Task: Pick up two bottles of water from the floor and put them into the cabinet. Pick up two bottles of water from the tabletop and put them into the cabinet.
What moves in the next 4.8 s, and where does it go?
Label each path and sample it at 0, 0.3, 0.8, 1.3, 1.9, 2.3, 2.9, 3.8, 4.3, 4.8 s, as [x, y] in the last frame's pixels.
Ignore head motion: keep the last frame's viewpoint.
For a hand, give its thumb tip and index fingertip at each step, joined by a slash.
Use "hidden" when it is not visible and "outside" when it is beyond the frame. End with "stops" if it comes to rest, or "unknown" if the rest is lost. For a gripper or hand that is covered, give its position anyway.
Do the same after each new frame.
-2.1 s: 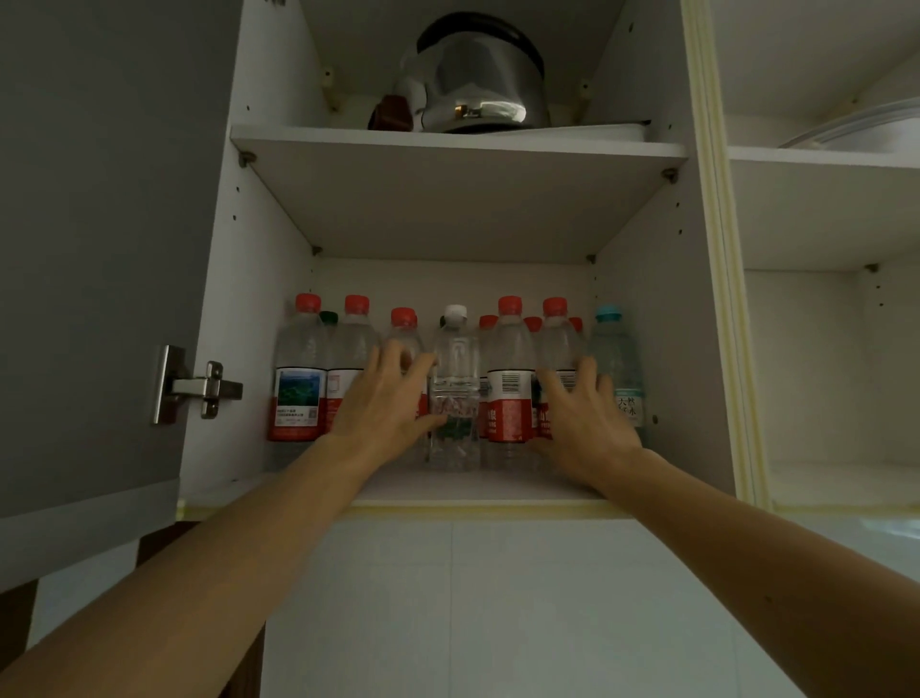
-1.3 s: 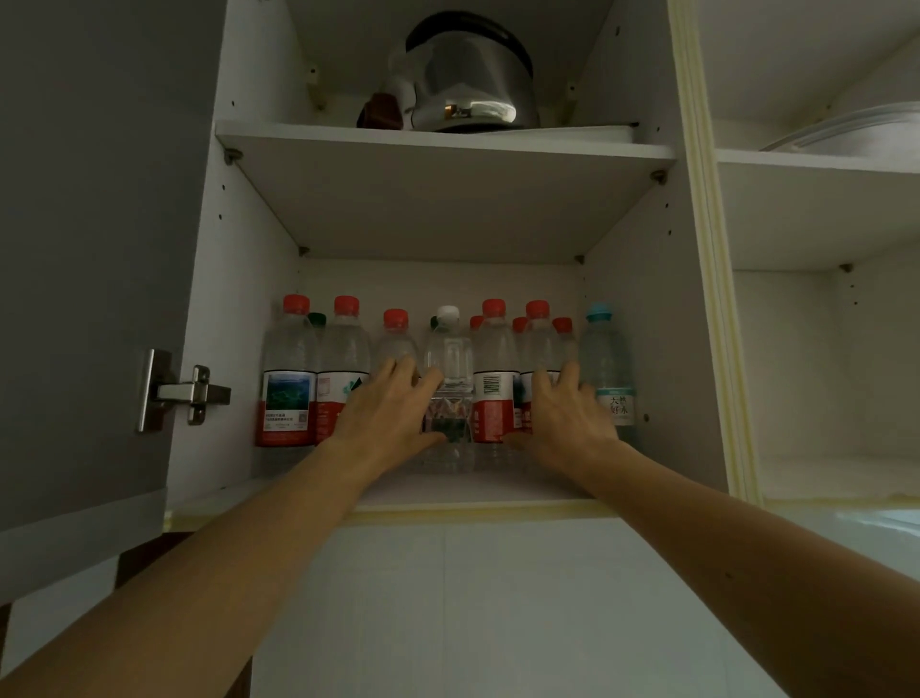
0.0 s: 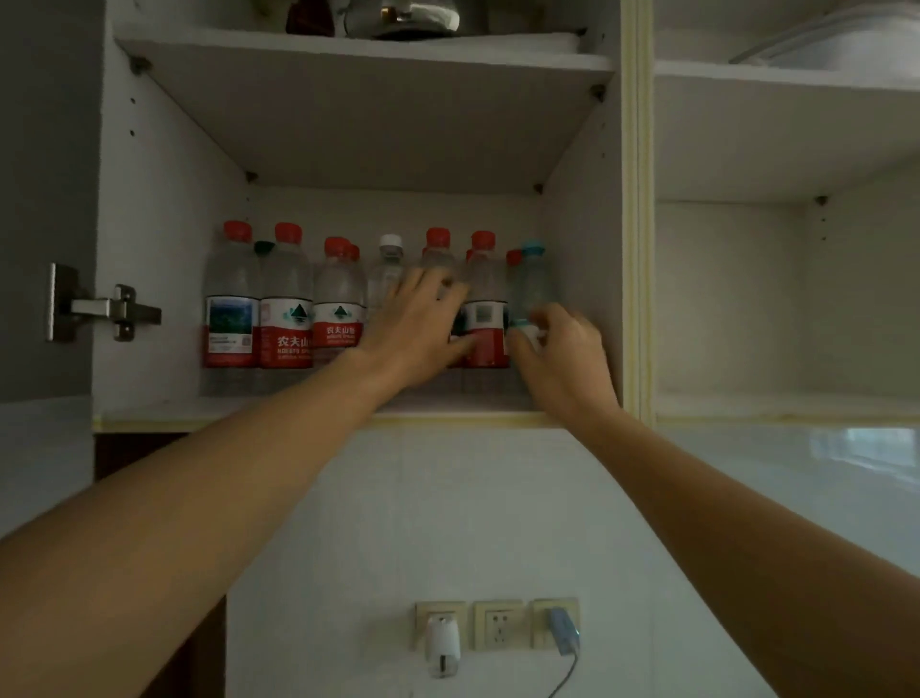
green-label bottle with yellow neck ring: hidden hidden outside outside outside outside outside outside outside [822, 517]
left hand: [477, 336]/[464, 289] [488, 407]/[458, 381] outside outside outside outside outside outside outside [826, 536]/[741, 469]
right hand: [511, 329]/[528, 314] [529, 473]/[539, 437] outside outside outside outside outside outside outside outside

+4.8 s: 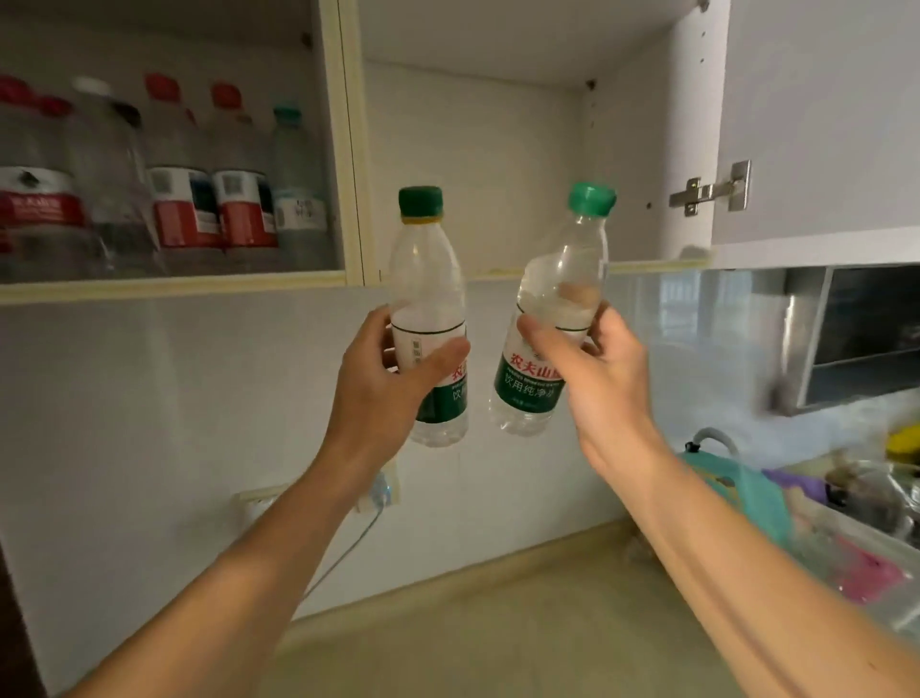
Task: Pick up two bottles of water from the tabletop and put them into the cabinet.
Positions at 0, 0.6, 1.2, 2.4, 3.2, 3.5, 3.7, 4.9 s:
green-label bottle with yellow neck ring: [428, 319] [462, 147] [444, 175] [433, 178] stops
green-capped water bottle with green label: [552, 314] [566, 159] [511, 182] [508, 193] stops
clear bottle with wide white cap: outside outside outside outside outside outside outside [499, 680]
green-capped water bottle with green label: outside outside outside outside outside outside outside [536, 656]
left hand: [458, 342]/[423, 304] [486, 148]/[458, 146] [467, 172]/[440, 184] [463, 387]/[450, 402] outside outside outside [481, 654]/[451, 624]
right hand: [525, 322]/[547, 296] [553, 134]/[554, 139] [498, 171]/[505, 174] [521, 423]/[554, 457] outside outside outside [503, 635]/[503, 610]

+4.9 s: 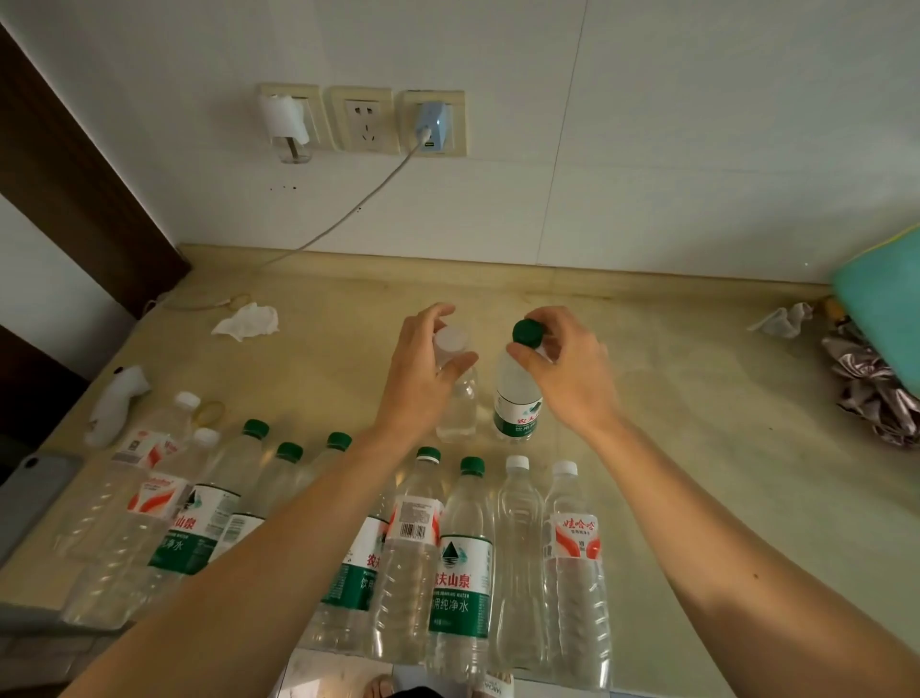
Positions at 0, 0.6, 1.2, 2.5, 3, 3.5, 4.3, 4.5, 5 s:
clear bottle with wide white cap: [456, 386] [459, 373] [414, 326] hidden hidden hidden hidden hidden hidden
green-capped water bottle with green label: [519, 383] [524, 373] [539, 350] hidden hidden hidden hidden hidden hidden
left hand: [476, 352]/[455, 311] [486, 418]/[447, 365] [472, 372]/[449, 311] unknown
right hand: [510, 345]/[524, 322] [493, 424]/[522, 378] [507, 383]/[550, 344] unknown

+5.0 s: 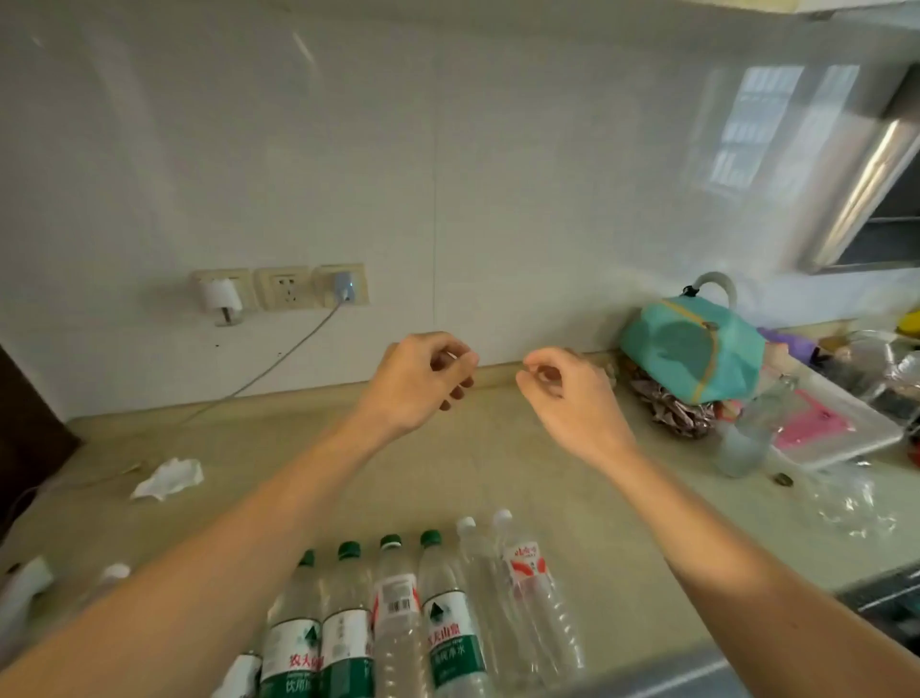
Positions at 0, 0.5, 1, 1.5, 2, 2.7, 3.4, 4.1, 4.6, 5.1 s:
clear unlabelled bottle with white cap: [489, 602] [489, 602] [492, 608] [499, 529] [490, 466] [476, 470] [468, 435] [534, 18] outside outside
white-capped bottle with red-and-white label: [536, 593] [536, 593] [536, 597] [544, 561] [538, 461] [526, 463] [539, 436] [794, 28] outside outside
left hand: [471, 357]/[471, 367] [480, 523]/[453, 512] [484, 520]/[467, 521] [491, 463]/[484, 449] [485, 446]/[479, 420] [506, 495]/[455, 449] [494, 466]/[468, 444] [574, 94]/[512, 61] outside outside
right hand: [521, 375]/[521, 367] [512, 526]/[523, 504] [496, 536]/[506, 518] [518, 487]/[519, 463] [530, 447]/[534, 423] [507, 499]/[521, 462] [511, 473]/[538, 435] [646, 151]/[719, 87] outside outside

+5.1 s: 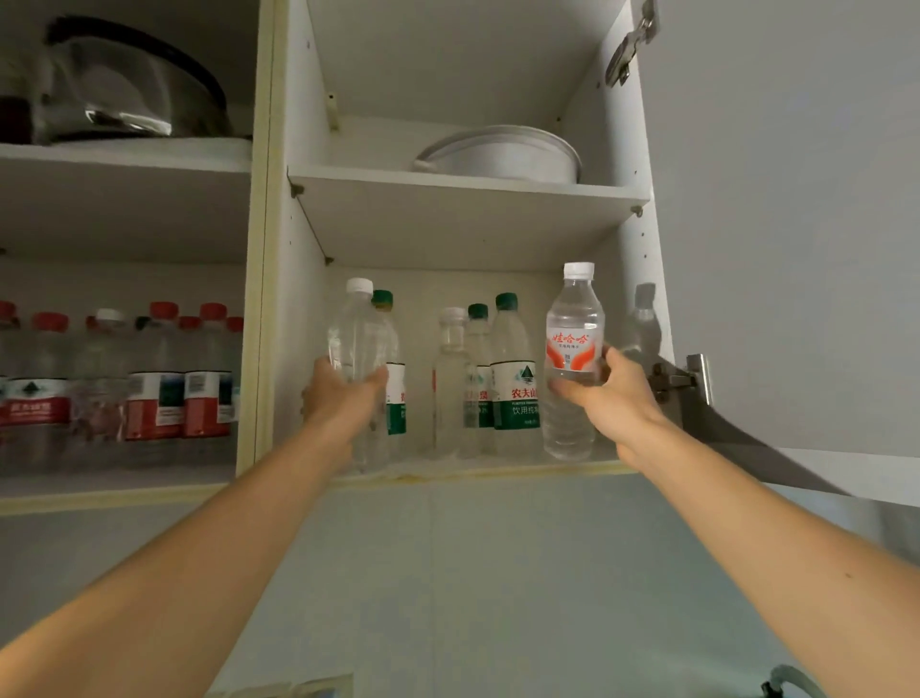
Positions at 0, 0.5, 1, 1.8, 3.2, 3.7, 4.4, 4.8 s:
clear unlabelled bottle with white cap: [359, 374] [422, 375] [455, 374] stops
white-capped bottle with red-and-white label: [574, 363] [553, 372] [552, 373] [551, 371] hidden hidden hidden hidden
left hand: [382, 365]/[349, 361] [441, 369]/[394, 361] [474, 371]/[430, 365] [466, 396]/[439, 388] outside outside outside outside
right hand: [544, 378]/[566, 350] [535, 380]/[554, 359] [533, 397]/[563, 375] [533, 396]/[567, 370] outside outside outside outside

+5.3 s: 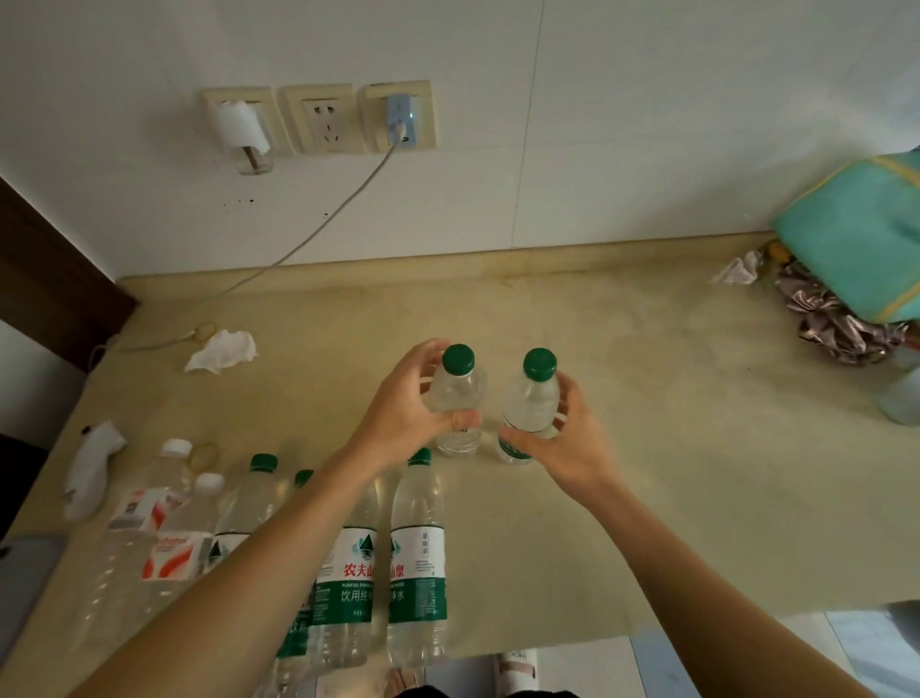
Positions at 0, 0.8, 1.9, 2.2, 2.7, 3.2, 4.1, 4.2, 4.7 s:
green-capped bottle with red-and-white label: [457, 403] [460, 370] hidden hidden hidden hidden hidden hidden hidden
green-capped water bottle with green label: [529, 407] [542, 387] hidden hidden hidden hidden hidden hidden hidden

